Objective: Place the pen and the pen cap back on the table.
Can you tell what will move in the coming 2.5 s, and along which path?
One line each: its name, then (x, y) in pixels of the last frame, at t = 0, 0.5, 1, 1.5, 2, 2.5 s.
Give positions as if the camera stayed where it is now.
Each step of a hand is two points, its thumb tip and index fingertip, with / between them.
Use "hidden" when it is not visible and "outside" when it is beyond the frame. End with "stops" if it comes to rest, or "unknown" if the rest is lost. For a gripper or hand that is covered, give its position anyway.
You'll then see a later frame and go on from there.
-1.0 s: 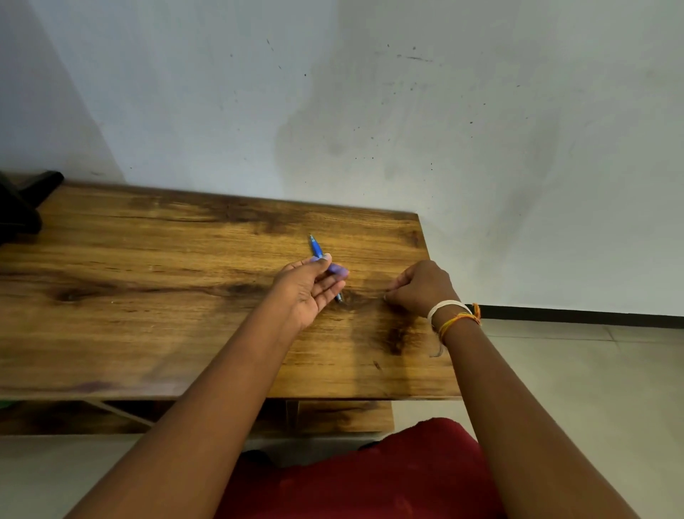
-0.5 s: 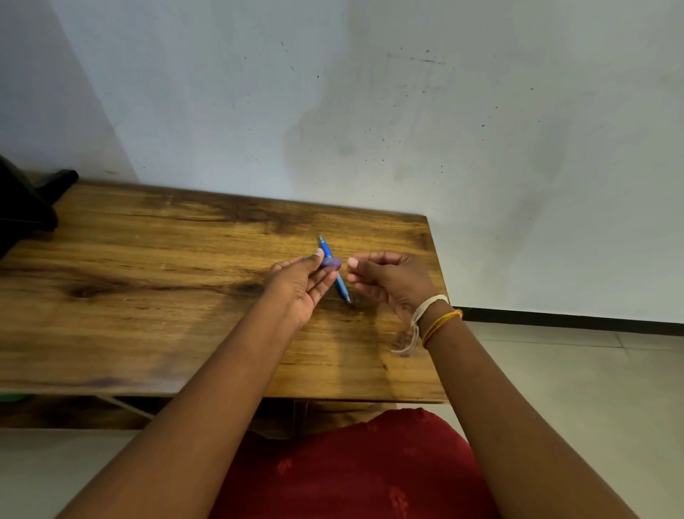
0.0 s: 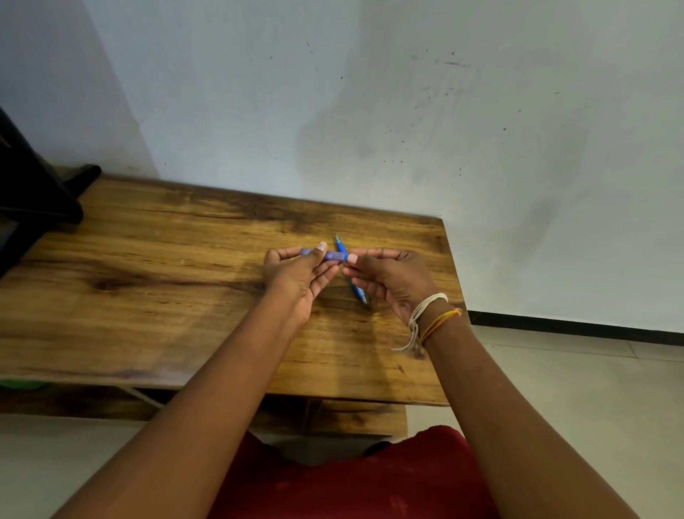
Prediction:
translucent purple pen cap with blue tip: (326, 255) (323, 250) (337, 278) (320, 268) (326, 268) (328, 269)
left hand: (325, 244)/(302, 246) (322, 240)/(297, 236) (332, 282)/(330, 281) (323, 265)/(317, 277) (328, 267)/(317, 281) (314, 273)/(311, 260)
right hand: (349, 259)/(349, 255) (346, 259)/(346, 255) (356, 255)/(355, 256) (354, 276)/(356, 278) (358, 274)/(359, 278) (365, 281)/(367, 262)

